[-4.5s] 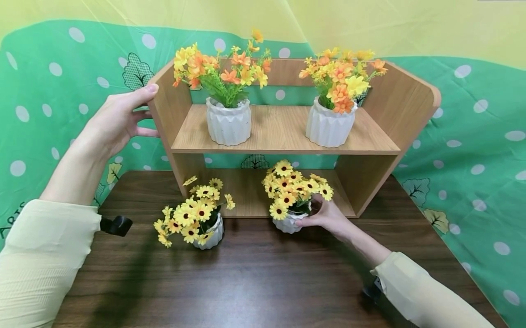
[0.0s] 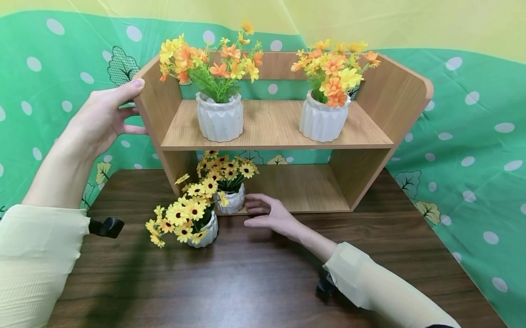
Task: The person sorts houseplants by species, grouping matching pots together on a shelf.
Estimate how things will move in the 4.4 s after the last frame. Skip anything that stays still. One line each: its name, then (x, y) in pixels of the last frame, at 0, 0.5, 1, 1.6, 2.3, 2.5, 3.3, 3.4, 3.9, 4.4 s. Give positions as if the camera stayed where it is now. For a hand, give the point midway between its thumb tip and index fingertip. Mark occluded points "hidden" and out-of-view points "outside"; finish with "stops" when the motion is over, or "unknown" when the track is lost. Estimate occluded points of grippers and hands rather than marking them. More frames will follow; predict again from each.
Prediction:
white pot of yellow dark-centered daisies: (192, 218) (192, 218) (192, 218) (192, 218) (193, 218) (193, 218) (192, 218) (192, 218) (184, 234) (188, 244)
right hand: (253, 210) (252, 217) (238, 223) (221, 225) (215, 222) (215, 221) (217, 220) (217, 220) (202, 237) (207, 246)

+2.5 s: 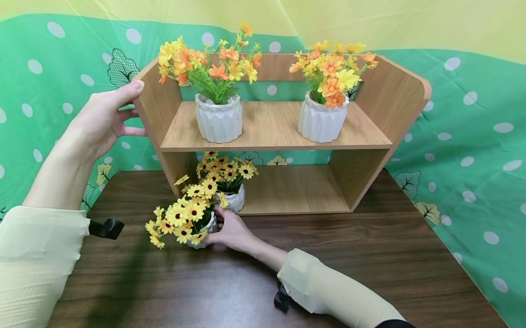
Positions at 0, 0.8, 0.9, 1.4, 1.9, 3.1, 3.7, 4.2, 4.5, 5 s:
white pot of yellow dark-centered daisies: (192, 219) (191, 219) (191, 219) (184, 235) (187, 244) (236, 234) (268, 230) (290, 213) (298, 196) (306, 183)
right hand: (215, 222) (216, 221) (216, 221) (202, 238) (206, 246) (261, 230) (291, 226) (311, 212) (316, 204) (323, 189)

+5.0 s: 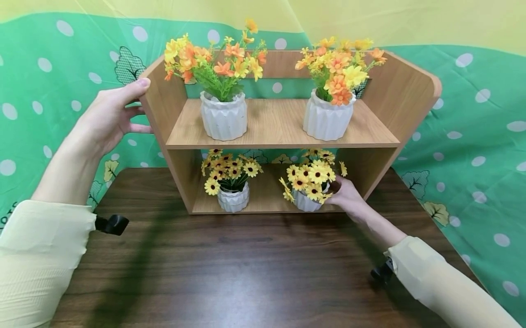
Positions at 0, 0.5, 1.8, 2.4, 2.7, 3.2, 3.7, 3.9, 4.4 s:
left hand: (161, 81) (161, 81) (161, 81) (161, 81) (161, 82) (160, 86) (158, 106) (162, 115) unknown
right hand: (328, 188) (328, 188) (327, 187) (326, 185) (328, 185) (332, 191) (339, 185) (343, 182) unknown

